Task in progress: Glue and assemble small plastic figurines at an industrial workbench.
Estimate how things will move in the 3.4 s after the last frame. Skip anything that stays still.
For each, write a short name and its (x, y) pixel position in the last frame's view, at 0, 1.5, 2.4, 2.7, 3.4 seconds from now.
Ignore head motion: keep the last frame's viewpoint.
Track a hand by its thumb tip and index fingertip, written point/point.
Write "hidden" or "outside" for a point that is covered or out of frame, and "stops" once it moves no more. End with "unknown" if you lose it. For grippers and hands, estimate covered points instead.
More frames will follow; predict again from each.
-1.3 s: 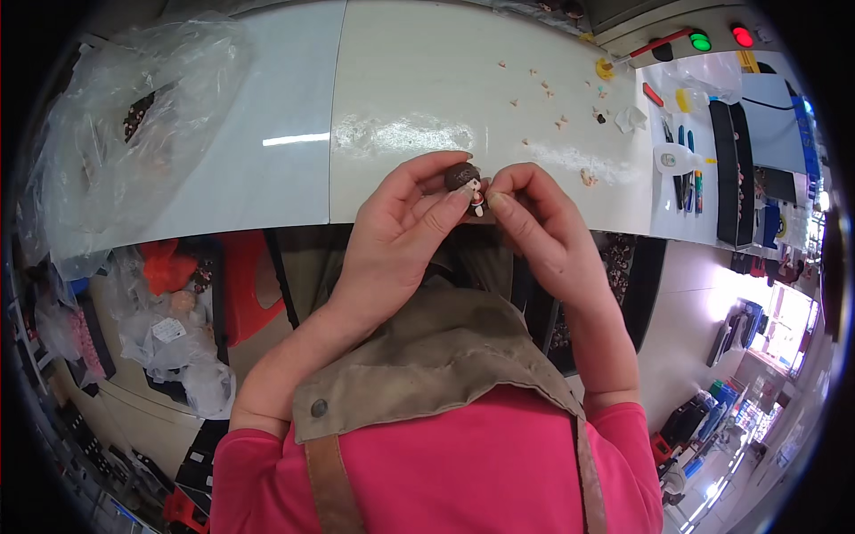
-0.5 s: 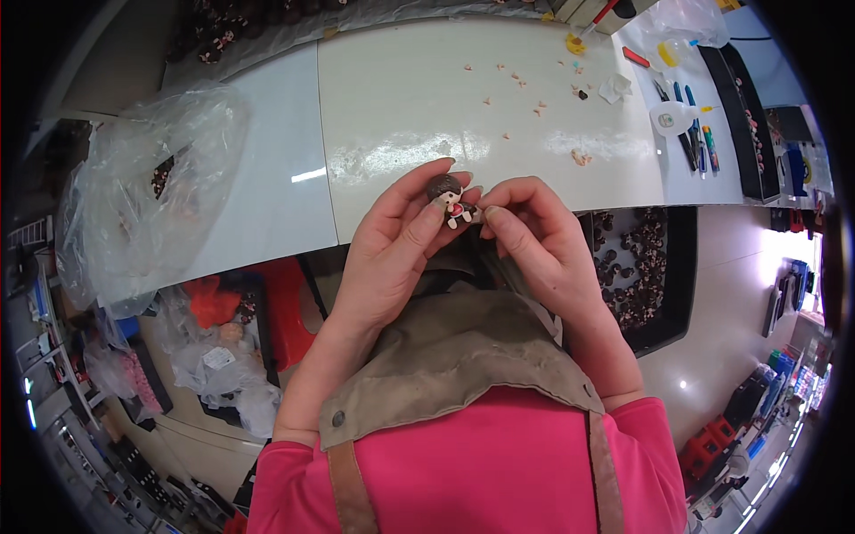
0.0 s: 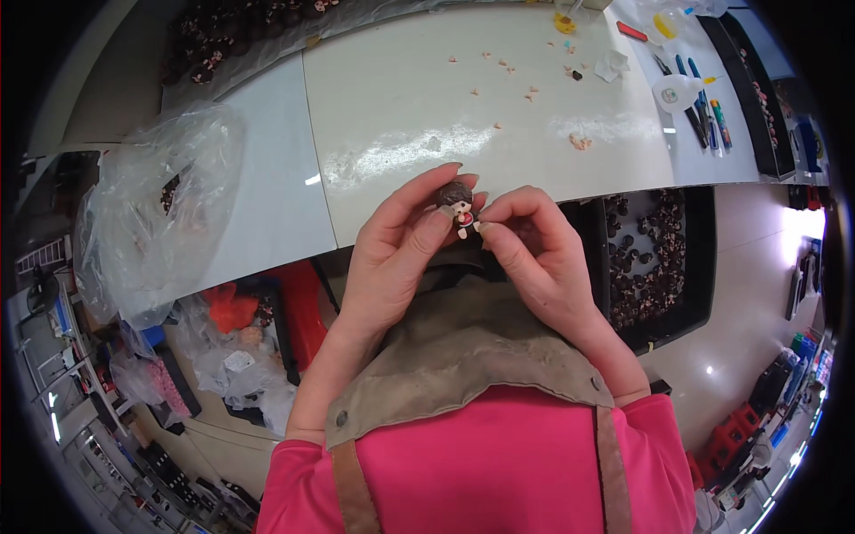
small brown monkey figurine: (460, 210) (625, 241) hidden hidden hidden
small brown monkey figurine: hidden hidden (450, 150) (476, 220) (479, 232)
left hand: (442, 213)/(448, 163) (418, 65)/(419, 36) (453, 153)/(445, 115) (471, 215)/(477, 183) (450, 209)/(475, 193)
right hand: (489, 233)/(490, 218) (618, 254)/(622, 232) (539, 251)/(557, 204) (471, 250)/(490, 208) (473, 272)/(492, 224)

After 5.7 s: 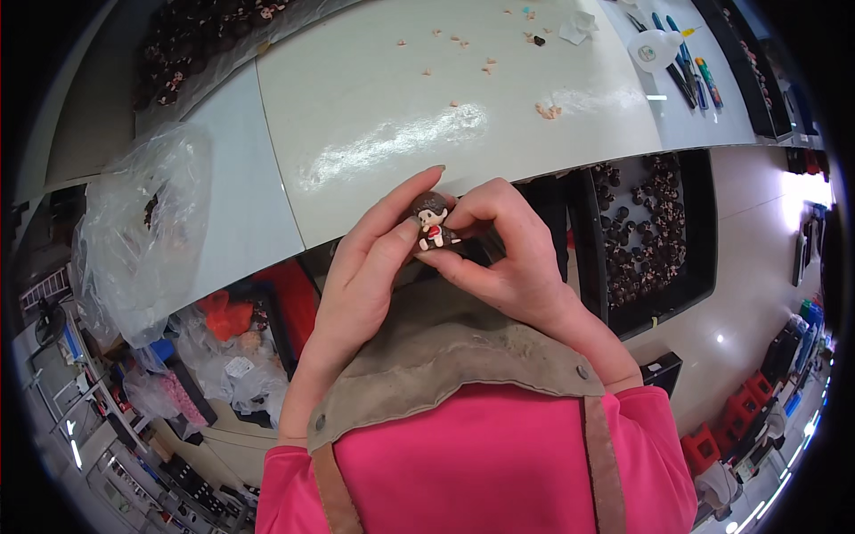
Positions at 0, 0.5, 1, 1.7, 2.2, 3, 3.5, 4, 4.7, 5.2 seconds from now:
small brown monkey figurine: (432, 222) (432, 214) (405, 236) (417, 253) (424, 260) (427, 266) (429, 268) stops
white glue bottle with yellow nozzle: (652, 49) (652, 49) (652, 49) (691, 172) (562, 254) (545, 257) (543, 260) (544, 261) (548, 262) (539, 260)
left hand: (408, 224)/(435, 176) (410, 212)/(439, 165) (385, 232)/(394, 177) (426, 292)/(417, 206) (430, 302)/(425, 215) (435, 308)/(433, 222) (440, 309)/(437, 223) (442, 308)/(442, 222) unknown
right hand: (431, 256)/(459, 223) (442, 252)/(457, 219) (684, 107)/(700, 95) (668, 188)/(678, 141) (543, 303)/(574, 229) (530, 298)/(563, 234) (533, 303)/(567, 236) (537, 303)/(573, 234) (544, 308)/(577, 232) (539, 301)/(570, 231)

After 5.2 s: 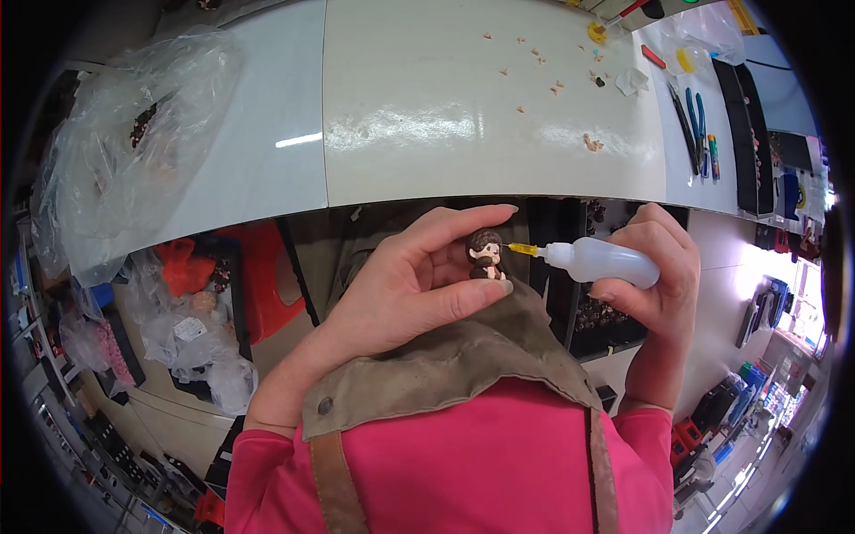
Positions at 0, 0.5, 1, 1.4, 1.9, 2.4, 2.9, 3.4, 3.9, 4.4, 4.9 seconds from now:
small brown monkey figurine: (486, 255) (490, 258) (478, 239) (491, 164) (493, 167) (490, 173) (491, 166) (509, 175) (511, 165) (512, 166) (522, 175)
white glue bottle with yellow nozzle: (608, 263) (612, 266) (696, 158) (697, 111) (703, 103) stops
left hand: (494, 294)/(504, 214) (495, 299)/(508, 216) (477, 277)/(490, 195) (491, 199)/(474, 95) (506, 192)/(455, 76) (499, 191)/(455, 88) (497, 191)/(469, 107) (512, 198)/(492, 154) (515, 191)/(491, 149) (515, 190)/(493, 149) (524, 200)/(506, 156)
right hand: (580, 301)/(614, 246) (585, 306)/(622, 249) (671, 168)/(668, 146) (680, 108)/(704, 113) (488, 189)/(505, 126) (485, 178)/(505, 135) (485, 175)/(499, 132) (484, 183)/(497, 149) (482, 178)/(498, 140) (487, 176)/(497, 140) (494, 186)/(511, 151)

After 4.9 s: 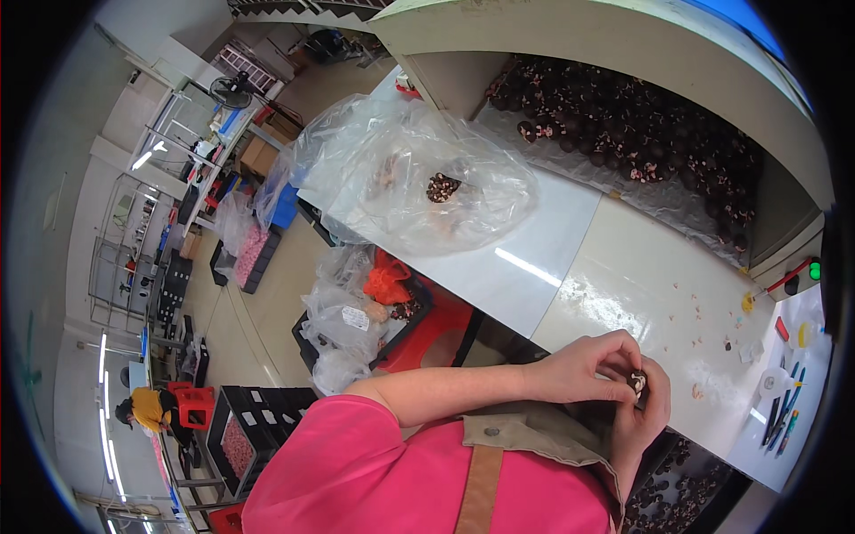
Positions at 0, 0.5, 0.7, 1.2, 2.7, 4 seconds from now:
small brown monkey figurine: (637, 383) (628, 372) (626, 377) (625, 376) (626, 375) (628, 357)
left hand: (628, 397)/(636, 366) (616, 386)/(626, 350) (616, 391)/(626, 355) (615, 389)/(626, 352) (616, 391)/(626, 352) (621, 381)/(636, 337)

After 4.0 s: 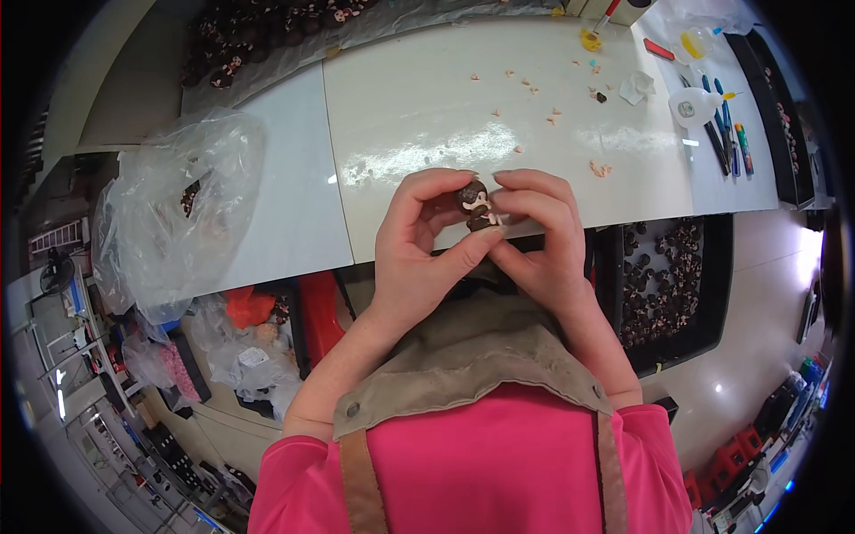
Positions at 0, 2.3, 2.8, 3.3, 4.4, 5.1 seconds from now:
small brown monkey figurine: (478, 207) (459, 250) (467, 280) (467, 279) (465, 293) (469, 294)
white glue bottle with yellow nozzle: (692, 107) (692, 107) (699, 102) (661, 271) (577, 304) (571, 308)
left hand: (493, 237)/(467, 179) (453, 263)/(463, 205) (478, 315)/(469, 243) (479, 316)/(468, 247) (480, 332)/(468, 264) (485, 336)/(466, 269)
right hand: (481, 234)/(501, 195) (763, 188)/(771, 167) (681, 97)/(691, 94) (617, 297)/(651, 247) (551, 344)/(583, 289) (547, 353)/(587, 287)

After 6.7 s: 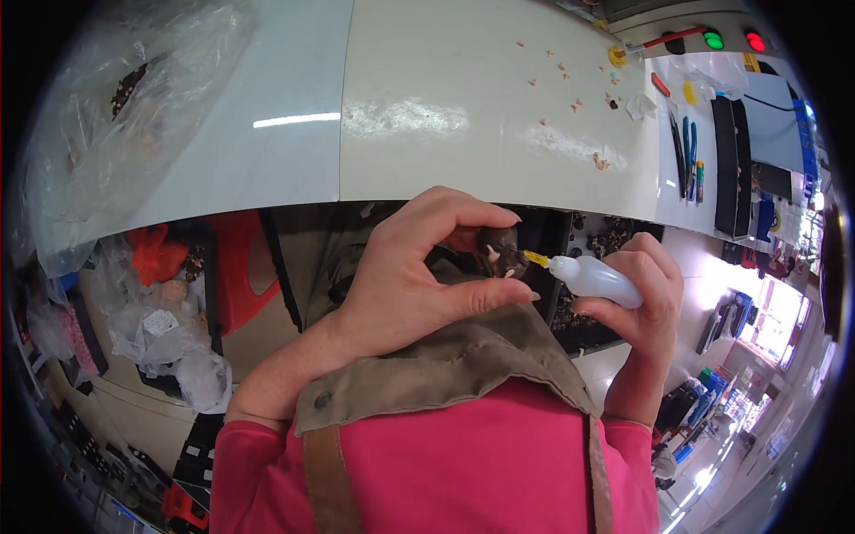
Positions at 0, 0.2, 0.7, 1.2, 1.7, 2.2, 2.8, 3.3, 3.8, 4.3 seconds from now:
small brown monkey figurine: (501, 252) (501, 252) (508, 240) (500, 195) (556, 163) (554, 174) (563, 182) (566, 178) (561, 178) (561, 168)
white glue bottle with yellow nozzle: (597, 280) (597, 281) (590, 275) (669, 130) (686, 128) stops
left hand: (511, 300)/(511, 224) (511, 297)/(506, 220) (511, 283)/(511, 205) (508, 196)/(495, 152) (574, 154)/(532, 93) (578, 158)/(538, 121) (574, 151)/(547, 141) (572, 144)/(552, 144) (565, 143)/(544, 142) (557, 131)/(553, 144)
right hand: (569, 317)/(606, 267) (566, 322)/(605, 267) (566, 299)/(602, 266) (664, 134)/(673, 124) (597, 191)/(660, 154) (537, 192)/(578, 157) (546, 204)/(584, 167) (549, 203)/(590, 168) (547, 202)/(590, 166) (552, 189)/(584, 158)

